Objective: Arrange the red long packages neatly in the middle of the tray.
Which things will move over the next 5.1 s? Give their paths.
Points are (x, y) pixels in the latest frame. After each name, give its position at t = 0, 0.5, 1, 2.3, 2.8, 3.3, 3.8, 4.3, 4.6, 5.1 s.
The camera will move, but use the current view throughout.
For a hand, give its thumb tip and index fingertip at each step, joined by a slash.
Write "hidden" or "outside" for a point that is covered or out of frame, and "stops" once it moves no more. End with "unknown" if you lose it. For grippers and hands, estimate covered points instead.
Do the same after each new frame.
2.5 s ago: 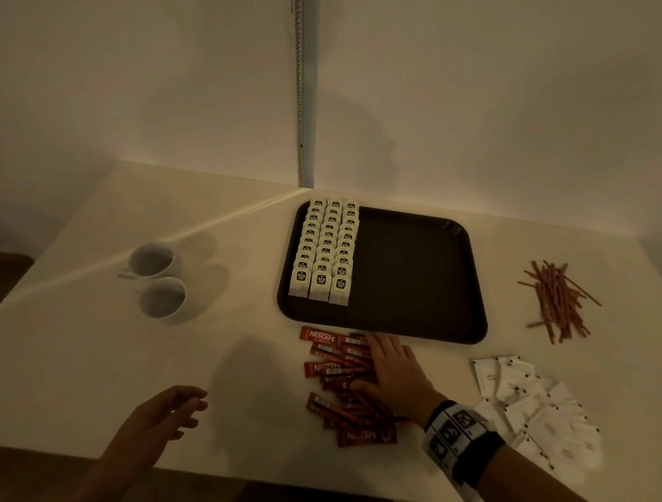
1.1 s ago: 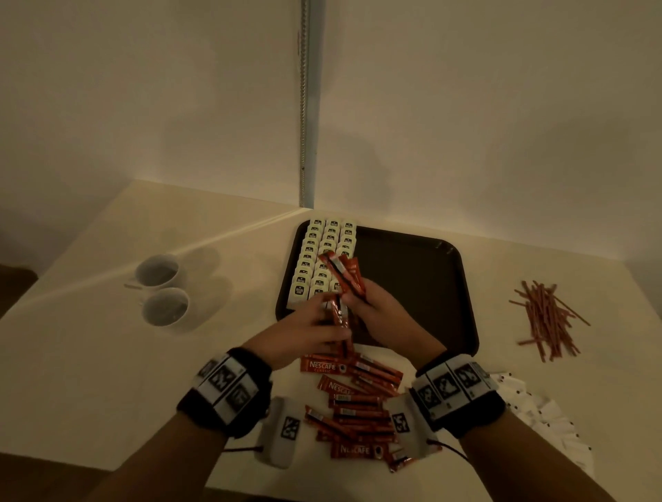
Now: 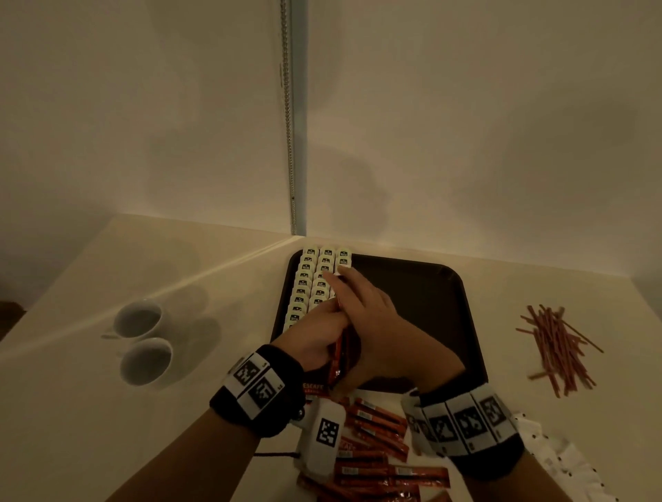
bunch of red Nescafe sachets: (338, 354) (341, 299) (328, 286) (309, 276) (290, 280) (289, 299) (313, 277) (307, 279) (305, 264) (318, 265)
red Nescafe sachet: hidden hidden (354, 280) (356, 267) (377, 259) (374, 262) (373, 245) stops
red Nescafe sachet: hidden hidden hidden hidden hidden hidden hidden (337, 281) (349, 270) (356, 258)
left hand: (360, 304)/(372, 297) (355, 289)/(362, 284) (352, 280)/(351, 278) (333, 273)/(332, 270) (313, 277)/(306, 290) (294, 288)/(304, 288) (327, 272)/(327, 274) (333, 268)/(336, 270) (333, 268)/(330, 263) (351, 278)/(343, 262)
right hand: (329, 393)/(326, 267) (338, 348)/(339, 255) (357, 296)/(355, 266) (378, 280)/(374, 274) (396, 271)/(396, 263) (390, 269)/(395, 267) (365, 241)/(364, 245) (352, 274)/(357, 268) (353, 286)/(348, 264) (349, 270)/(356, 255)

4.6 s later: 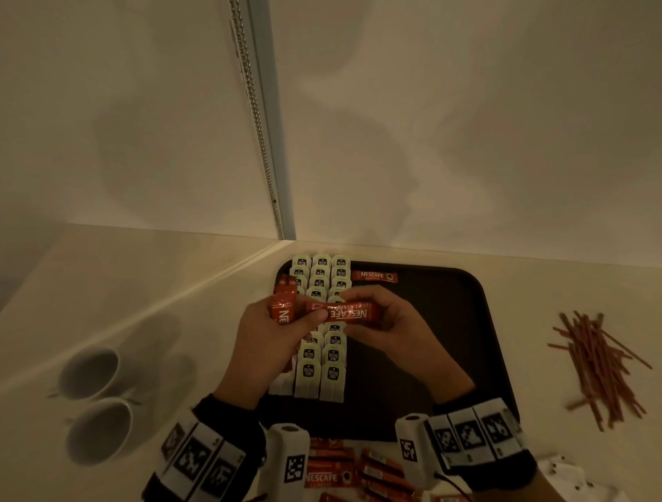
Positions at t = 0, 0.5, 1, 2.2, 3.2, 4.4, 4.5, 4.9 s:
bunch of red Nescafe sachets: (283, 308) (302, 309) (288, 305) (257, 331) (293, 298) (282, 296) (282, 294) (270, 288)
red Nescafe sachet: (343, 312) (351, 297) (341, 302) (374, 280) hidden hidden hidden hidden
red Nescafe sachet: hidden hidden hidden hidden (325, 291) (337, 282) (340, 283) (332, 290)
left hand: (322, 310)/(317, 304) (345, 326)/(334, 302) (321, 299)/(319, 299) (269, 319)/(276, 312) (320, 299)/(318, 301) (318, 295)/(319, 282) (318, 294)/(320, 280) (311, 290)/(312, 278)
right hand: (349, 332)/(342, 301) (343, 315)/(351, 292) (360, 306)/(353, 293) (397, 280)/(398, 275) (332, 293)/(334, 271) (343, 277)/(336, 265) (342, 277)/(335, 267) (348, 279)/(343, 270)

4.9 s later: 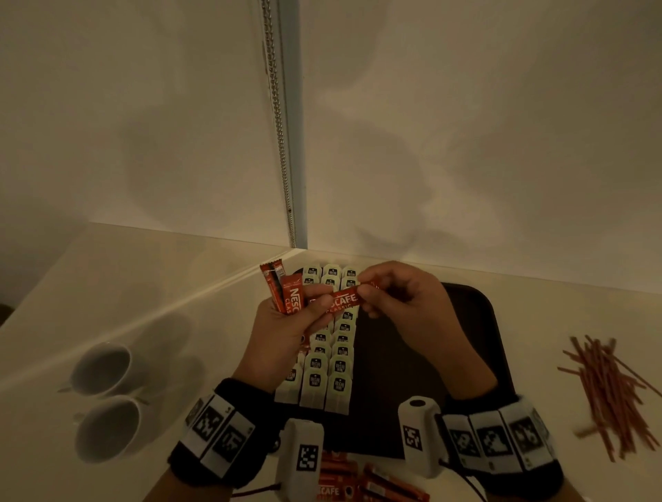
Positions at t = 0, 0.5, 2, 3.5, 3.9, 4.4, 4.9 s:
bunch of red Nescafe sachets: (287, 295) (275, 278) (304, 294) hidden hidden hidden hidden
red Nescafe sachet: (346, 300) (382, 273) hidden hidden hidden (384, 302) (384, 302)
red Nescafe sachet: hidden hidden (344, 300) (347, 307) (344, 307) (375, 290) (385, 308)
left hand: (326, 299)/(327, 287) (292, 271)/(310, 287) (335, 315)/(329, 306) (330, 313)/(336, 297) (342, 319)/(340, 302) (309, 300)/(321, 309) (288, 303)/(302, 318)
right hand: (363, 290)/(358, 281) (408, 279)/(404, 268) (346, 305)/(341, 293) (367, 296)/(366, 290) (376, 299)/(370, 293) (401, 299)/(396, 290) (405, 310)/(407, 301)

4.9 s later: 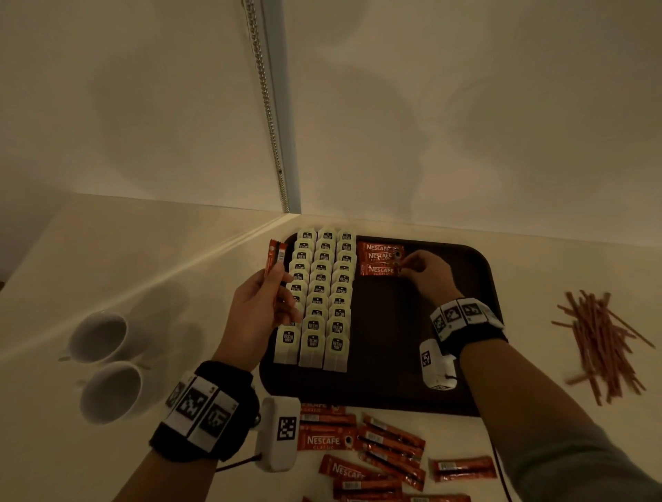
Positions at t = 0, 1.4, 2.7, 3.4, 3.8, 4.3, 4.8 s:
red Nescafe sachet: (275, 263) (327, 259) (327, 265) (374, 244) (378, 274) (377, 265) (379, 273)
left hand: (279, 265)/(295, 279) (322, 263)/(321, 244) (316, 263)/(311, 245) (305, 278)/(302, 268) (235, 354)/(247, 350) (200, 380)/(212, 373) (189, 391)/(203, 384)
right hand: (401, 271)/(403, 262) (345, 266)/(337, 257) (352, 271)/(352, 257) (392, 254)/(392, 249) (391, 279)/(392, 270) (390, 267)/(395, 259) (390, 265)/(396, 255)

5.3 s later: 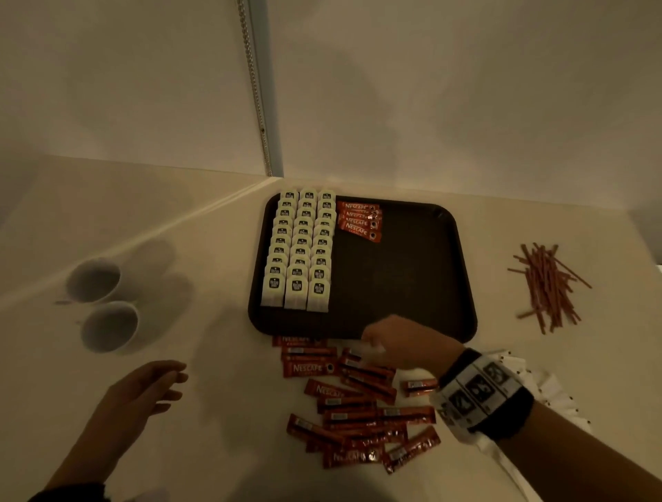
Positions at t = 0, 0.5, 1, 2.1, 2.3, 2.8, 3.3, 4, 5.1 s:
bunch of red Nescafe sachets: (364, 375) (343, 386) (331, 362) (324, 202) (323, 214) (321, 214) (306, 207) (287, 189) (245, 197)
red Nescafe sachet: hidden hidden hidden hidden hidden hidden (340, 207) (338, 213) (362, 205)
left hand: (170, 376)/(186, 371) (162, 413)/(178, 410) (173, 394)/(189, 391) (322, 195)/(338, 190) (327, 202)/(344, 205) (334, 197)/(348, 197) (325, 203)/(332, 198) (327, 196)/(320, 195) (273, 199)/(274, 209)
right hand: (358, 361)/(362, 347) (333, 404)/(340, 352) (348, 380)/(342, 361) (322, 175)/(308, 174) (319, 181)/(308, 175) (318, 263)/(303, 159) (338, 192)/(333, 184) (327, 219)/(330, 196) (384, 205)/(380, 200)

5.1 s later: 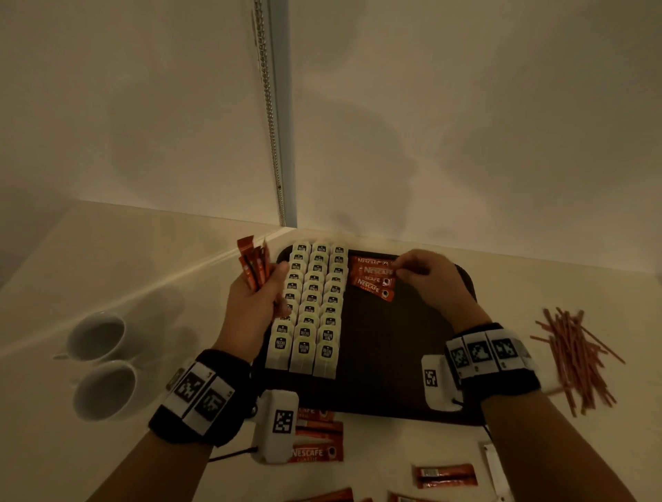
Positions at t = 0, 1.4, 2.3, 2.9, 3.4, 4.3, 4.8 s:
bunch of red Nescafe sachets: (255, 266) (273, 284) (278, 264) (288, 259) (278, 252) (245, 272) (252, 274)
red Nescafe sachet: (375, 270) (366, 289) (366, 285) stops
red Nescafe sachet: hidden hidden (321, 278) (336, 263) (328, 270) (366, 294) (369, 292)
left hand: (284, 266)/(285, 278) (291, 289)/(296, 282) (312, 276)/(307, 270) (322, 272)/(318, 262) (309, 261)/(308, 256) (271, 278)/(268, 282) (269, 283)/(271, 279)
right hand: (399, 270)/(394, 264) (383, 290)/(389, 282) (337, 280)/(326, 272) (338, 256)/(336, 248) (347, 273)/(336, 262) (383, 297)/(381, 289) (386, 294)/(387, 284)

